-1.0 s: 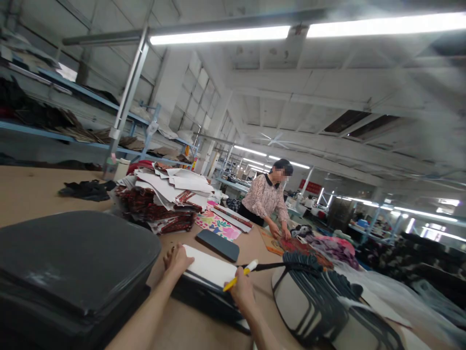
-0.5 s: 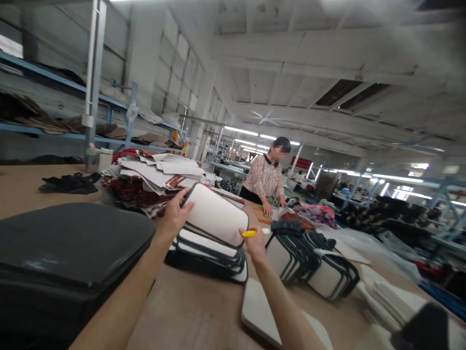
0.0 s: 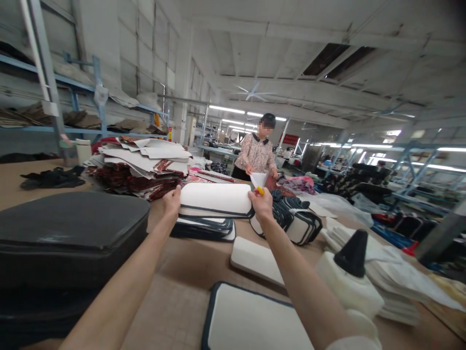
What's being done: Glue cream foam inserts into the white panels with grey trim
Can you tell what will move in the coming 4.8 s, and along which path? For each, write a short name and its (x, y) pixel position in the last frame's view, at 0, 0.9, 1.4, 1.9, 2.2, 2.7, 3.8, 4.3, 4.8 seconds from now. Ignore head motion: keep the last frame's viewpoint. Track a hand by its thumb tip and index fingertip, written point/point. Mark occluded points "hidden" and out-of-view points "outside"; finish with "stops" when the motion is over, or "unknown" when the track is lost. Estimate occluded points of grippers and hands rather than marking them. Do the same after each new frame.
yellow-handled glue brush: (260, 191) (286, 212) (345, 340) (317, 315) (352, 323) (442, 341) (372, 292) (262, 230) (265, 236)
white panel with grey trim: (216, 199) (229, 191) (269, 337) (263, 348) (259, 345) (258, 325) stops
left hand: (183, 185)/(185, 194) (189, 189)/(186, 185) (229, 294)/(229, 275) (224, 302)/(226, 287) (220, 288)/(223, 269) unknown
right hand: (251, 189)/(254, 191) (268, 204)/(272, 206) (326, 321)/(328, 322) (303, 308)/(304, 304) (339, 304)/(338, 284) (416, 314)/(414, 334) (339, 280)/(339, 278) (256, 228)/(258, 234) (258, 233)/(258, 239)

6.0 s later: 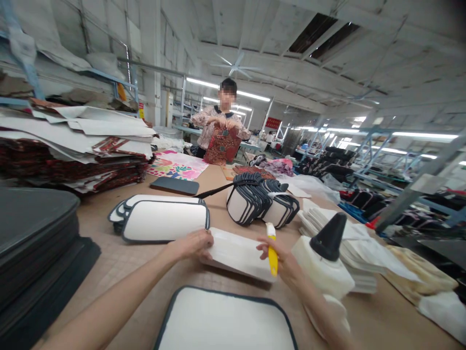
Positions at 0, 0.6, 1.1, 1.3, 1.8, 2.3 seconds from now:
yellow-handled glue brush: (272, 251) (282, 238) (339, 305) outside outside outside
cream foam insert: (239, 253) (242, 235) (245, 262) (243, 336) outside outside
left hand: (210, 259)/(211, 251) (205, 237)/(208, 237) (174, 273)/(178, 227) outside/(180, 337) outside outside
right hand: (261, 249)/(255, 239) (277, 243)/(271, 230) (307, 297)/(317, 262) (310, 342)/(317, 305) outside/(302, 316) outside/(299, 318)

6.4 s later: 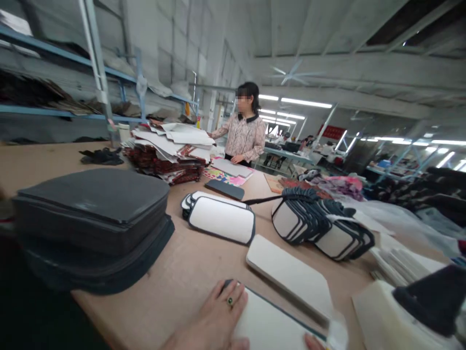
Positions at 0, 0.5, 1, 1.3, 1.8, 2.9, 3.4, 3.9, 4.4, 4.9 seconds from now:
yellow-handled glue brush: hidden hidden (374, 323) outside outside outside outside outside (286, 234) (283, 242)
white panel with grey trim: (221, 220) (218, 221) (257, 242) (283, 327) outside (269, 325) stops
left hand: (242, 332)/(247, 294) (208, 218)/(206, 200) (207, 201)/(215, 197) (242, 269)/(253, 255) (245, 275)/(250, 266) (218, 286)/(226, 269) (218, 284)/(225, 268) (249, 251)/(254, 246) (251, 255)/(262, 260) (251, 250)/(256, 252)

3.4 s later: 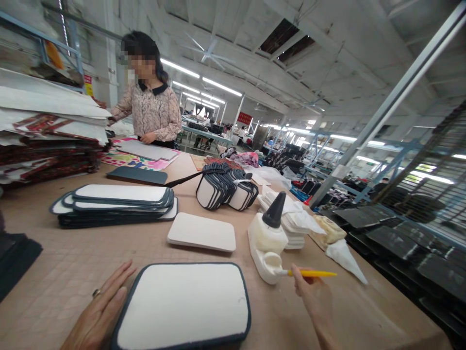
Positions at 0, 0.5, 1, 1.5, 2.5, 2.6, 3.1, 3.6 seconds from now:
yellow-handled glue brush: (307, 273) (299, 276) (200, 209) (196, 216) (215, 226) (227, 220) (266, 260) (258, 297)
cream foam insert: (202, 232) (202, 232) (202, 232) (202, 232) (197, 227) (200, 221) (197, 261) (195, 303)
left hand: (122, 290)/(134, 267) (154, 238)/(164, 230) (167, 239)/(179, 239) (168, 235)/(173, 235) (169, 232)/(174, 233) (170, 226)/(173, 226) (143, 235)/(150, 221) (140, 304)/(156, 281)
right hand: (294, 262)/(293, 276) (273, 266)/(273, 263) (198, 208)/(198, 213) (197, 219)/(196, 224) (216, 233)/(209, 220) (227, 227)/(219, 215) (245, 255)/(254, 234) (241, 291)/(247, 272)

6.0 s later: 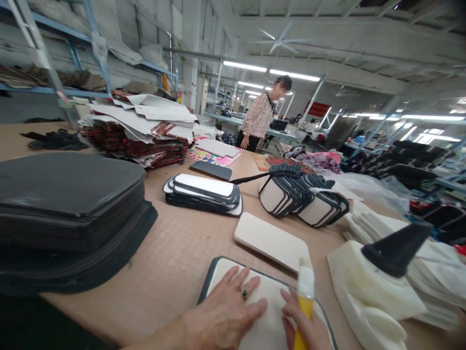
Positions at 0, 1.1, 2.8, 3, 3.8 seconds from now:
yellow-handled glue brush: (304, 306) (344, 306) hidden (248, 218) (325, 213)
white panel with grey trim: (264, 309) (270, 303) (218, 263) stops
white panel with grey trim: (205, 185) (205, 185) (202, 188) (205, 190) (231, 185)
cream foam insert: (266, 311) (272, 301) (221, 264) stops
left hand: (250, 339)/(271, 305) (235, 271)/(245, 267) (180, 173)/(173, 166) (182, 175)/(177, 172) (174, 180)/(170, 161)
right hand: (279, 316)/(269, 311) (322, 303)/(320, 297) unknown

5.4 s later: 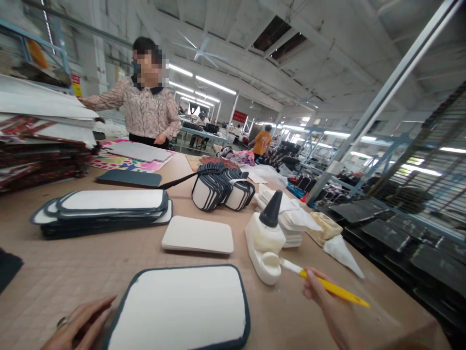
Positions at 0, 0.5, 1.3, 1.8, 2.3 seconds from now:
yellow-handled glue brush: (323, 284) (298, 267) (265, 237) (193, 210) (202, 214)
right hand: (308, 271)/(305, 271) (285, 260)/(284, 268) (250, 234)/(250, 234) (187, 209)/(189, 213) (195, 214)/(195, 219)

